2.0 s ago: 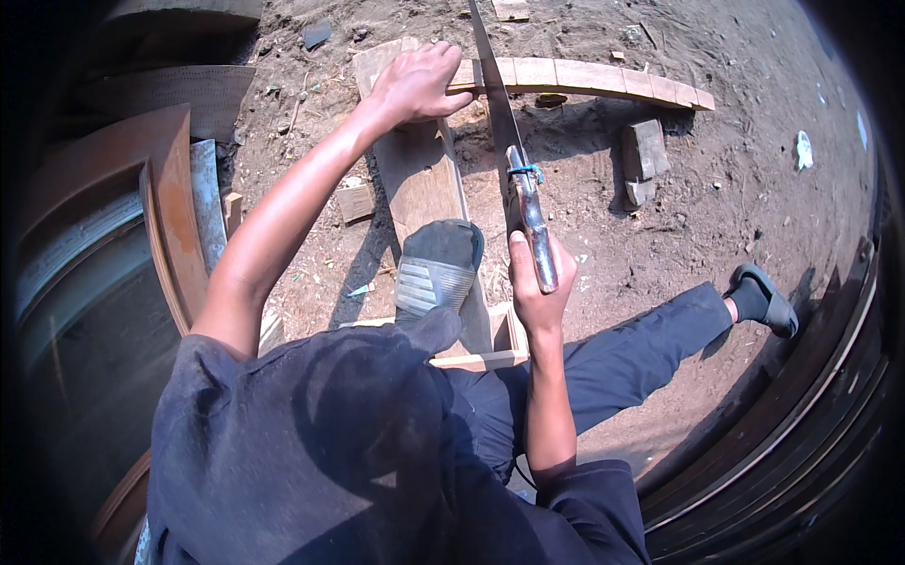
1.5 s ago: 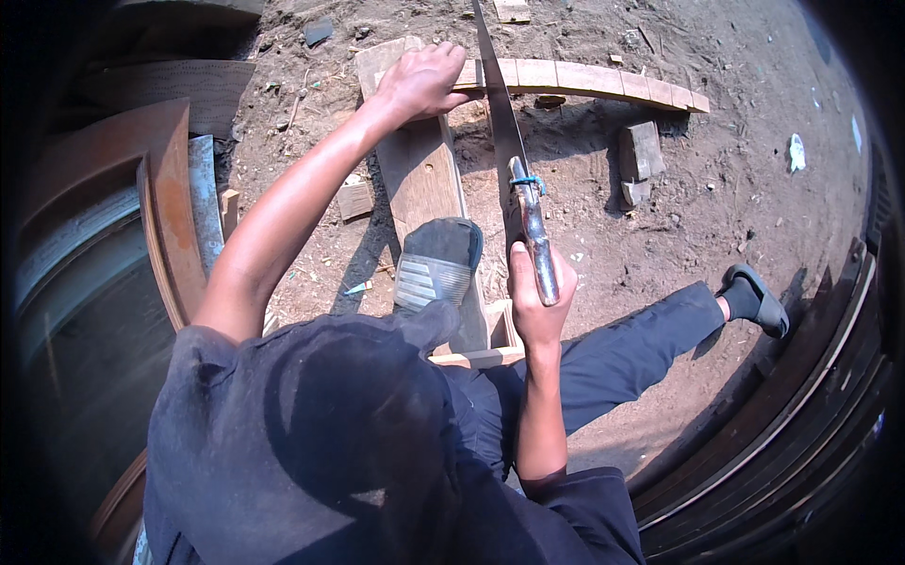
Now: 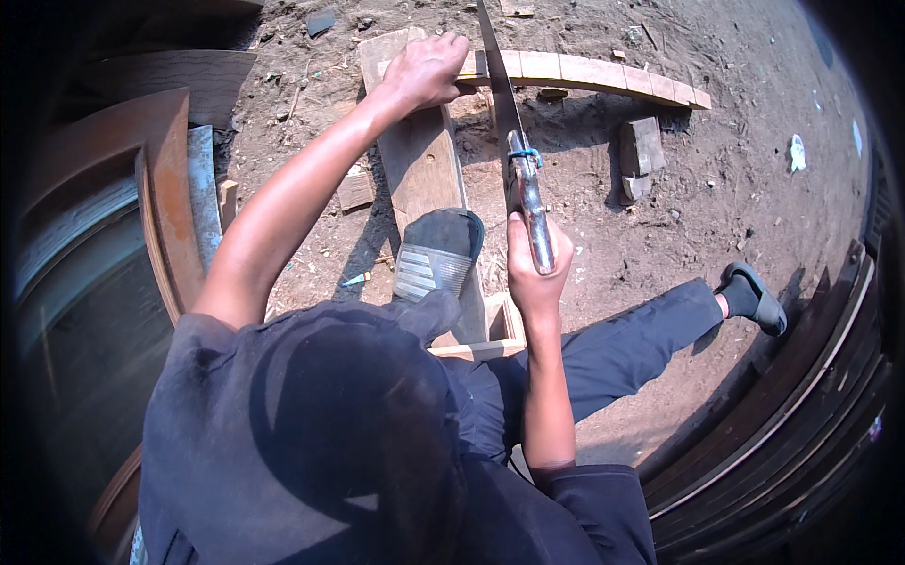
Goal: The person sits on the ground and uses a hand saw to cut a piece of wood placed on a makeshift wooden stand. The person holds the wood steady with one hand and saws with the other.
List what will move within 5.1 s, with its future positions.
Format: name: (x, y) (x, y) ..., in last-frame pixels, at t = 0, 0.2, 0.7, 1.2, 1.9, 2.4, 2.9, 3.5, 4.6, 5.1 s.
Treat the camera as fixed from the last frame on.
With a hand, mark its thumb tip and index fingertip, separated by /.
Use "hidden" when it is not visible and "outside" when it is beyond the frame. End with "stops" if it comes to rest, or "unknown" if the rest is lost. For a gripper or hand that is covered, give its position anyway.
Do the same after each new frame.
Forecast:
hand saw with blue tie on handle: (511, 127) (505, 154) (504, 151) (505, 155) (499, 141) (497, 166) (499, 164) (504, 119) (501, 93) (502, 94)
right hand: (510, 225)/(509, 237) (510, 256)/(509, 267) (510, 253)/(509, 259) (507, 252)/(506, 259) (505, 228)/(503, 238) (498, 258)/(498, 266) (505, 253)/(504, 266) (502, 206)/(500, 216) (496, 182)/(495, 196) (499, 186)/(498, 196)

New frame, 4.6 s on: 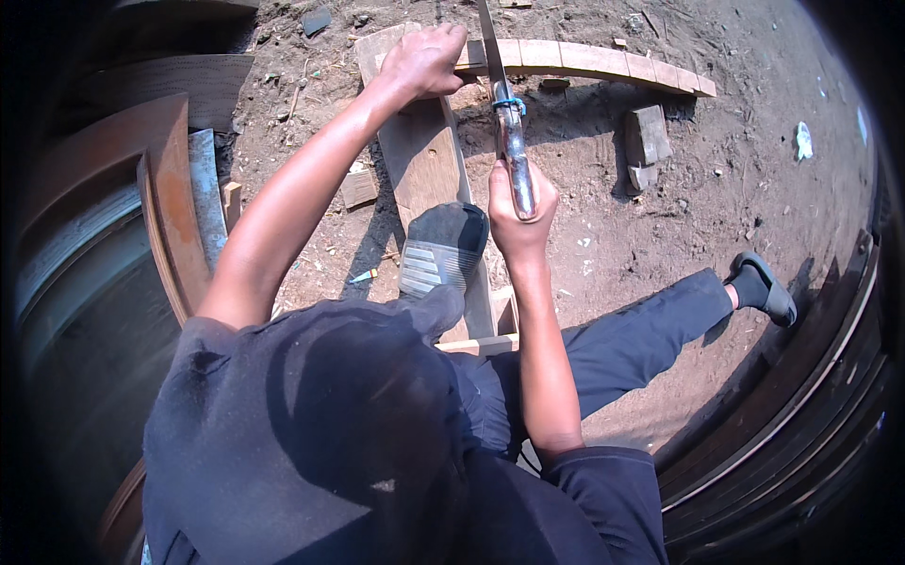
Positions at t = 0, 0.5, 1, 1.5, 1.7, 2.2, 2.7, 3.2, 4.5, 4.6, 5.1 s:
hand saw with blue tie on handle: (501, 85) (502, 86) (506, 119) (509, 132) (505, 113) (504, 119) (501, 95) (502, 87) (503, 139) (505, 104) (506, 97)
right hand: (500, 175)/(499, 189) (503, 180)/(502, 189) (509, 217)/(507, 222) (514, 231)/(515, 248) (504, 208)/(514, 221) (503, 220)/(510, 239) (501, 187)/(499, 203) (502, 180)/(500, 194) (505, 227)/(505, 240) (505, 198)/(504, 212) (505, 192)/(505, 209)

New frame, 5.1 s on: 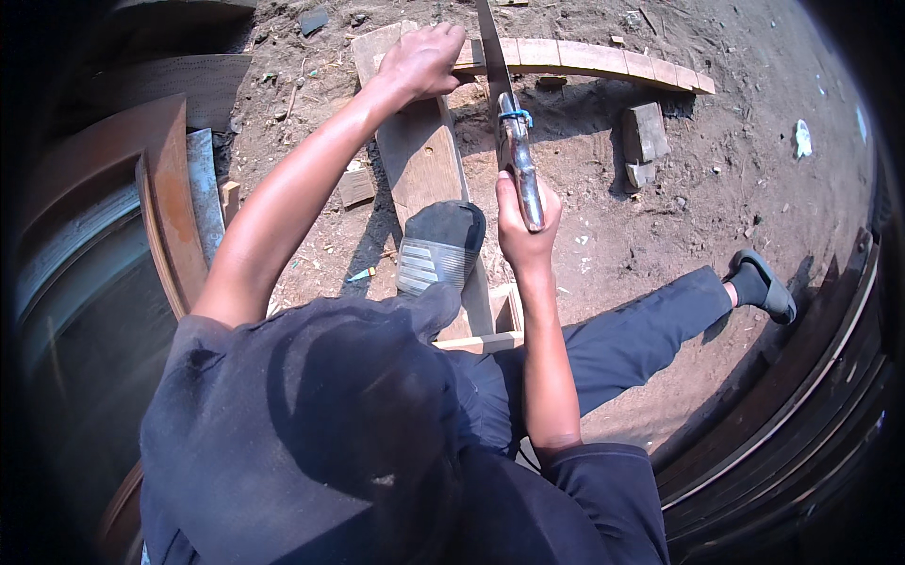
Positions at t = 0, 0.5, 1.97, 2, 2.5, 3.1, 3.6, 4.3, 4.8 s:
hand saw with blue tie on handle: (503, 95) (500, 90) (496, 107) (496, 127) (505, 138) (497, 121) (503, 99) (500, 143) (497, 134)
right hand: (502, 190)/(502, 206) (498, 191)/(498, 203) (496, 194)/(494, 203) (498, 207)/(496, 215) (511, 233)/(507, 241) (495, 202)/(495, 212) (496, 185)/(495, 197) (506, 235)/(503, 240) (500, 228)/(496, 231)

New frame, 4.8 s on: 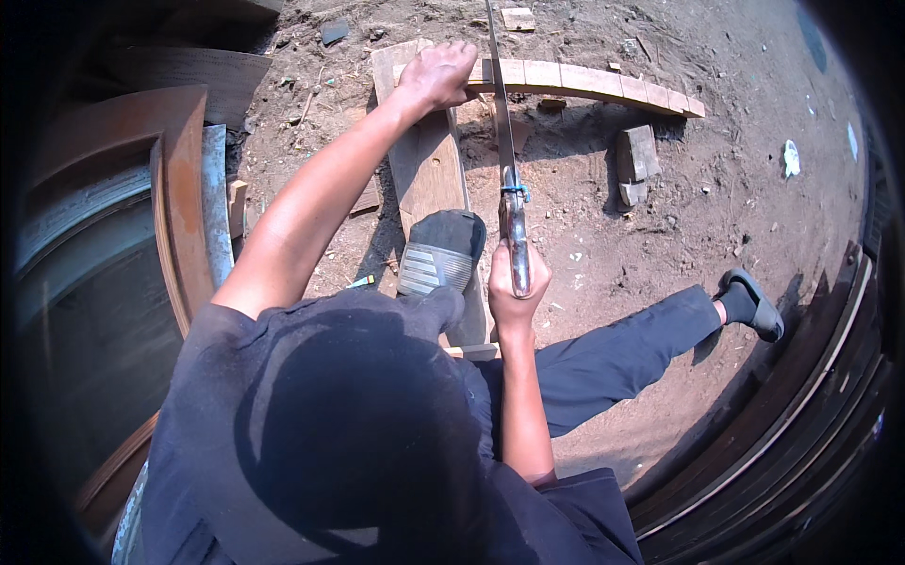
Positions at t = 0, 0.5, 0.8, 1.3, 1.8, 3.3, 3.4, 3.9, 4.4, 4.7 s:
hand saw with blue tie on handle: (506, 148) (504, 153) (506, 156) (507, 173) (502, 189) (508, 141) (517, 97) (517, 106) (505, 96) (502, 129)
right hand: (504, 236)/(500, 239) (499, 225)/(497, 232) (500, 238)/(498, 244) (501, 252)/(498, 261) (493, 264)/(494, 274) (505, 218)/(502, 229) (506, 176)/(503, 190) (501, 185)/(499, 198) (503, 181)/(502, 199) (494, 214)/(490, 223)

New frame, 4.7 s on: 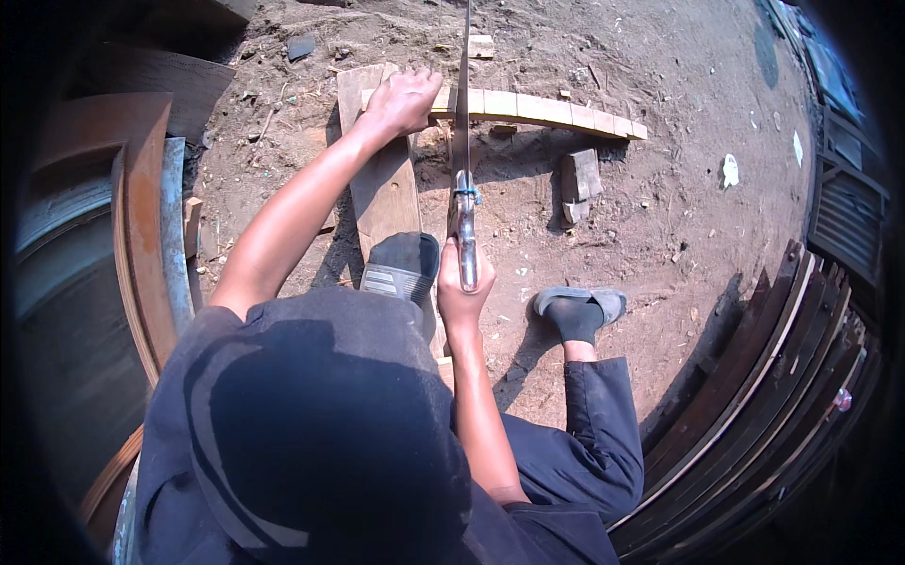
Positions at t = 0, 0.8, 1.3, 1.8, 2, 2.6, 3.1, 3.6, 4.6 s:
hand saw with blue tie on handle: (462, 155) (475, 180) (477, 183) (478, 169) (468, 148) (472, 199) (477, 186) (470, 150) (468, 123)
right hand: (452, 236)/(449, 245) (468, 258)/(465, 268) (470, 267)/(467, 274) (468, 251)/(468, 258) (467, 235)/(465, 244) (468, 285)/(464, 288) (466, 268)/(463, 269) (465, 228)/(463, 233) (455, 204)/(452, 213)

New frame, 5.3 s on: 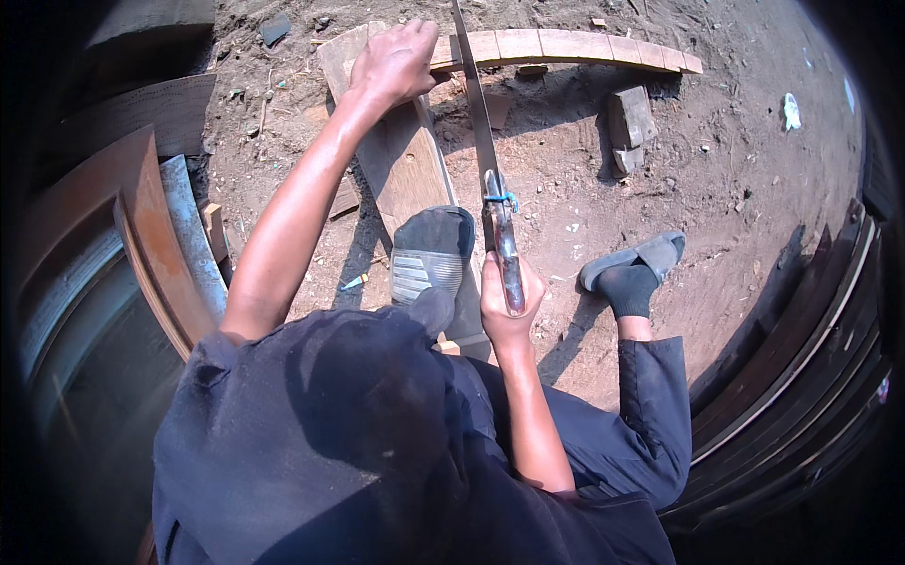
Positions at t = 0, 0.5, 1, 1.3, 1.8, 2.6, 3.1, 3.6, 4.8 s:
hand saw with blue tie on handle: (486, 155) (488, 113) (483, 71) (490, 146) (487, 101) (489, 148) (486, 96) (485, 63) (496, 64)
left hand: (424, 64)/(422, 44) (428, 64)/(425, 41) (430, 64)/(425, 41) (428, 63)/(424, 42) (427, 63)/(426, 43) (427, 67)/(425, 43) (432, 66)/(427, 44) (433, 64)/(427, 39) (431, 47)/(429, 26)
right hand: (491, 245)/(489, 253) (490, 204)/(490, 216) (480, 174)/(479, 185) (495, 234)/(492, 239) (488, 194)/(488, 208) (493, 236)/(493, 240) (491, 187)/(489, 199) (486, 146)/(485, 161) (507, 147)/(509, 159)

